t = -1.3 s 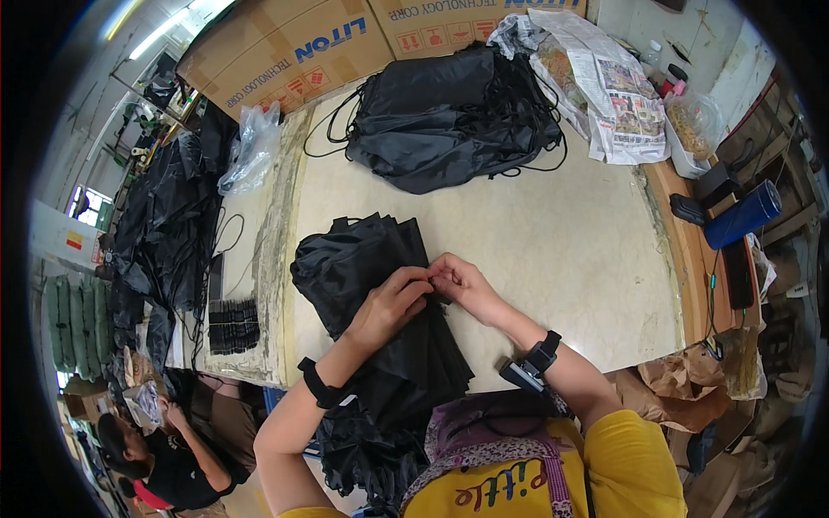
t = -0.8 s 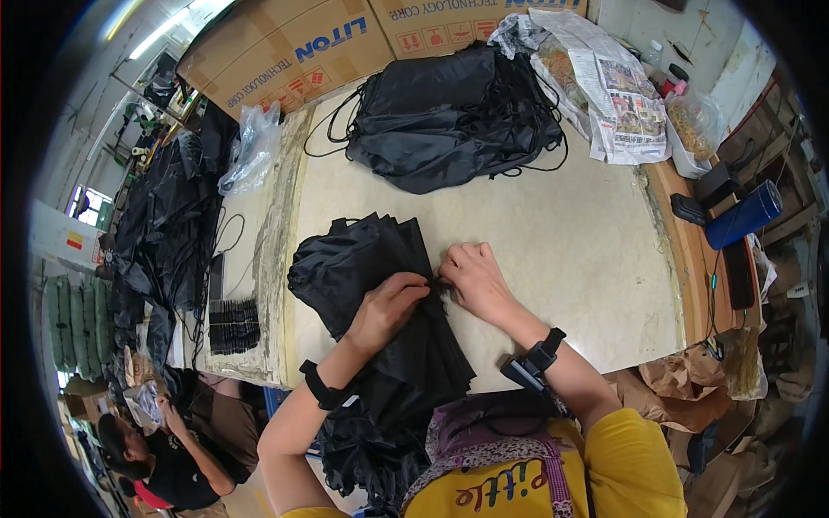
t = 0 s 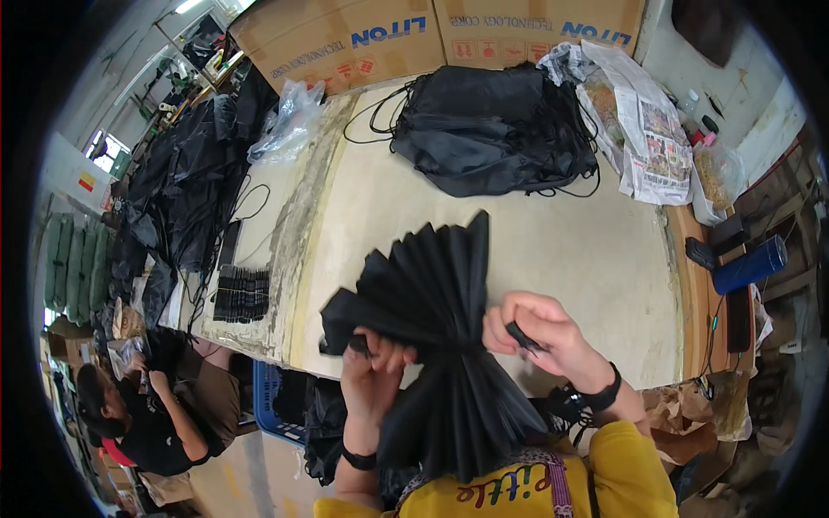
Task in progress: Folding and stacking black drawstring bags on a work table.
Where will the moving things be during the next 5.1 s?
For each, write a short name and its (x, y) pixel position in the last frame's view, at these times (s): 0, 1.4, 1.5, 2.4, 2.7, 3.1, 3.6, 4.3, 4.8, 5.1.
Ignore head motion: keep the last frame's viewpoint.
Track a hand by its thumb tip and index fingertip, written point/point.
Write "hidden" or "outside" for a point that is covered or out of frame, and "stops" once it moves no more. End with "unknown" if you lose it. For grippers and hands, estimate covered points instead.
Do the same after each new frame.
bundle of black drawstring bags: (447, 347) (462, 359) (462, 359) (459, 362) (447, 357) (448, 356) (451, 355) (445, 349) (448, 349) (444, 355)
black fabric tie strip: (453, 347) (464, 361) (464, 361) (471, 370) (463, 361) (443, 363) (448, 355) (448, 339) (454, 343) (448, 356)
left hand: (376, 354)/(375, 352) (401, 371)/(403, 372) (401, 373)/(405, 373) (445, 366)/(456, 364) (452, 364)/(456, 351) (440, 366)/(449, 353) (441, 361)/(453, 350) (433, 366)/(450, 345) (429, 367)/(431, 356) (423, 371)/(422, 360)
right hand: (521, 306)/(524, 336) (516, 331)/(524, 357) (521, 331)/(527, 359) (504, 336)/(501, 355) (480, 419)/(488, 412) (467, 360)/(466, 334) (477, 378)/(473, 372) (464, 347)/(442, 324) (484, 331)/(472, 325) (511, 322)/(496, 302)

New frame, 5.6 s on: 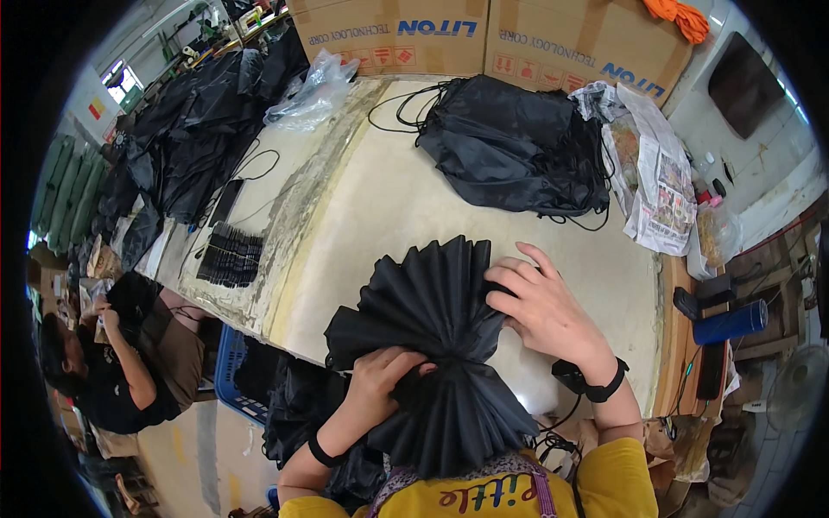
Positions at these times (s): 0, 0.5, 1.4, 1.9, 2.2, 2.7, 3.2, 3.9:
bundle of black drawstring bags: (443, 357) (445, 356) (445, 358) (455, 353) (447, 370) (332, 445) (320, 477) (335, 388)
black fabric tie strip: (447, 360) (450, 359) (449, 359) (457, 352) (451, 371) (337, 455) (318, 498) (335, 382)
left hand: (426, 369)/(422, 360) (430, 366)/(426, 356) (425, 365)/(418, 355) (421, 379)/(412, 349) (419, 391)/(372, 355) (341, 450)/(338, 432) (321, 462)/(324, 445) (327, 397)/(338, 389)
right hand: (514, 314)/(497, 301) (507, 311)/(485, 293) (514, 306)/(515, 278) (493, 346)/(491, 307) (476, 373)/(472, 321) (351, 471)/(317, 396) (355, 451)/(328, 433) (412, 375)/(404, 366)

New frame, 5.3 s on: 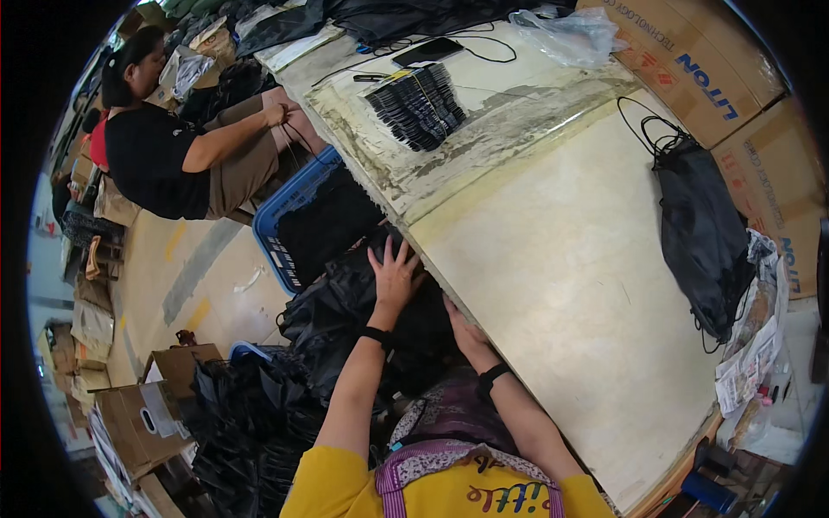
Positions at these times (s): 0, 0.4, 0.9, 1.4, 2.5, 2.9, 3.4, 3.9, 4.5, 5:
bundle of black drawstring bags: (404, 311) (386, 316) (391, 316) (395, 319) (412, 343) (400, 345) (379, 341) (389, 337) (400, 342) (411, 347)
left hand: (413, 281)/(410, 258) (409, 297)/(399, 283) (420, 311)/(418, 288) (399, 289)/(395, 263) (420, 308)/(416, 293) (460, 349)/(459, 327) (469, 376)/(468, 353) (465, 259)/(486, 257) (547, 258)/(557, 265) (486, 292)/(496, 289)
right hand: (450, 313)/(447, 292) (439, 331)/(432, 306) (430, 325)/(435, 312) (431, 331)/(434, 318) (472, 430)/(464, 400) (527, 443)/(521, 422) (526, 380)/(548, 340) (521, 386)/(541, 350) (504, 408)/(522, 364) (505, 409)/(522, 368)

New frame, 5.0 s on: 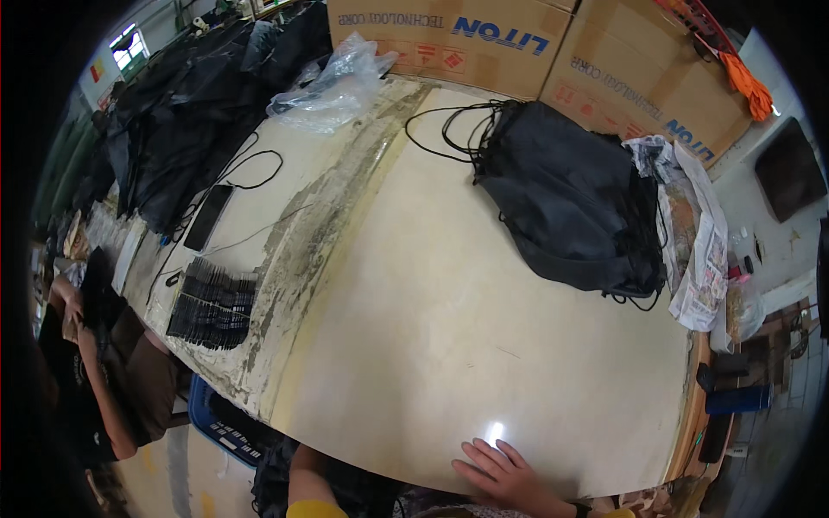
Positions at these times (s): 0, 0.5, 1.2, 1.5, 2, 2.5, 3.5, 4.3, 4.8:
black drawstring bag: (573, 201) (573, 201) (573, 201) (573, 201) (573, 201) (573, 201) (566, 185) (577, 374) (569, 341)
left hand: (411, 376)/(420, 365) (394, 419)/(394, 399) (231, 328)/(171, 294) (242, 324)/(187, 285) (243, 311)/(190, 272) (435, 431)/(411, 393) (571, 279)/(587, 238) (507, 399)/(484, 349) (517, 432)/(554, 401)
right hand: (470, 495)/(459, 463) (462, 490)/(454, 456) (459, 482)/(452, 450) unknown

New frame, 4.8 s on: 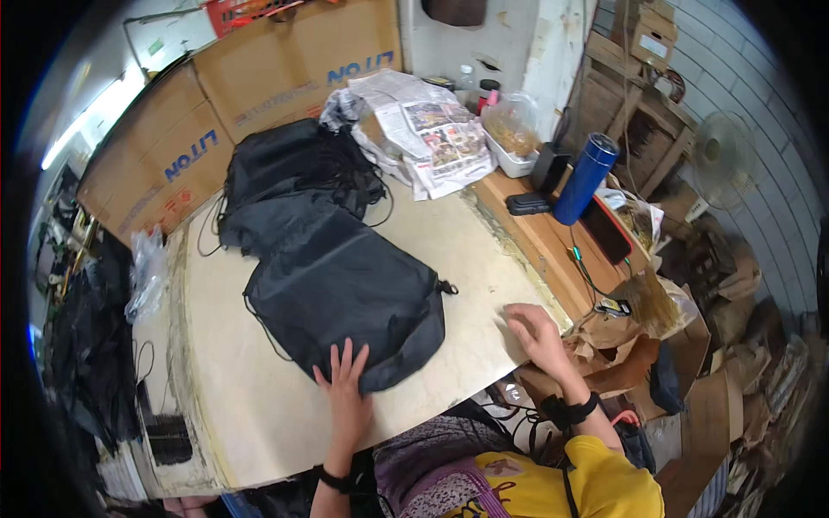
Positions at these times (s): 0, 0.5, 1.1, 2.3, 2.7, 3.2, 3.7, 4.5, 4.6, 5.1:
black drawstring bag: (347, 300) (376, 278) stops
clear plastic bag: (146, 275) (146, 275) (146, 275) (146, 275) (146, 275) (178, 246) (219, 219) stops
bunch of black fabric strips: hidden hidden hidden hidden hidden (150, 267) (150, 267) (189, 288) (192, 291) (206, 290)
left hand: (377, 390)/(371, 349) (385, 405)/(356, 376) (327, 400)/(300, 390) (341, 451)/(316, 420) (288, 380)/(271, 362) (208, 264)/(209, 259) (160, 278)/(147, 277) (230, 317)/(233, 317) (237, 321)/(240, 322) (248, 348)/(251, 351)
right hand: (511, 325)/(511, 312) (505, 326)/(505, 314) (514, 320)/(515, 304) (473, 336)/(459, 315) (319, 349)/(301, 336) (259, 333)/(250, 308) (264, 339)/(255, 314) (260, 327)/(254, 309) (259, 320)/(255, 305) (219, 315)/(221, 302)

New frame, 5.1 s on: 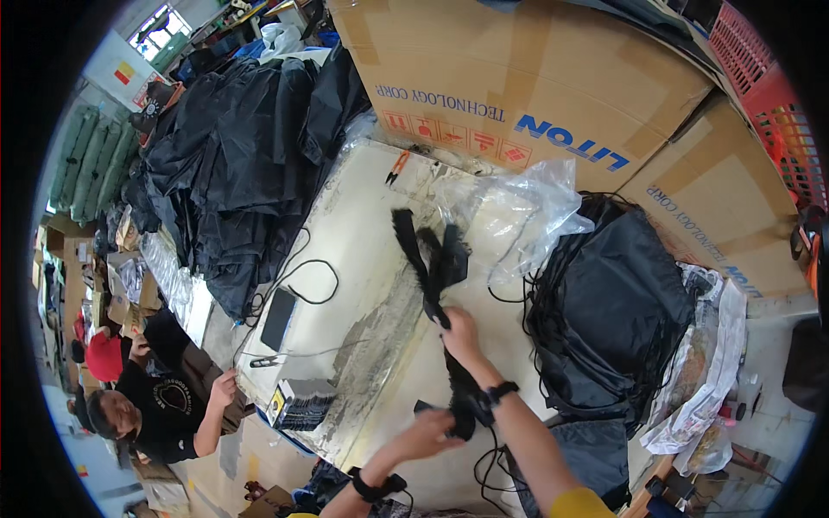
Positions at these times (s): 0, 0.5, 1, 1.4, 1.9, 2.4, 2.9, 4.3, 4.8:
black drawstring bag: (580, 464) (580, 464) (580, 464) (580, 464) (571, 464) (620, 359) (589, 338) stops
clear plastic bag: (516, 218) (499, 219) (279, 131) (316, 165) stops
bunch of black fabric strips: (443, 304) (584, 472) (620, 481) (637, 493) outside outside outside (625, 497) (623, 499)
left hand: (460, 441)/(453, 427) (478, 279)/(453, 259) (299, 191)/(288, 195) (428, 308)/(423, 290) (528, 441)/(526, 421) (644, 363)/(667, 342) outside (609, 511)/(608, 506) (607, 516)/(606, 509)
right hand: (433, 328)/(443, 310) (599, 481)/(606, 452) (631, 464)/(640, 435) outside/(662, 497) outside outside outside (613, 511)/(611, 511) (621, 511)/(618, 514)

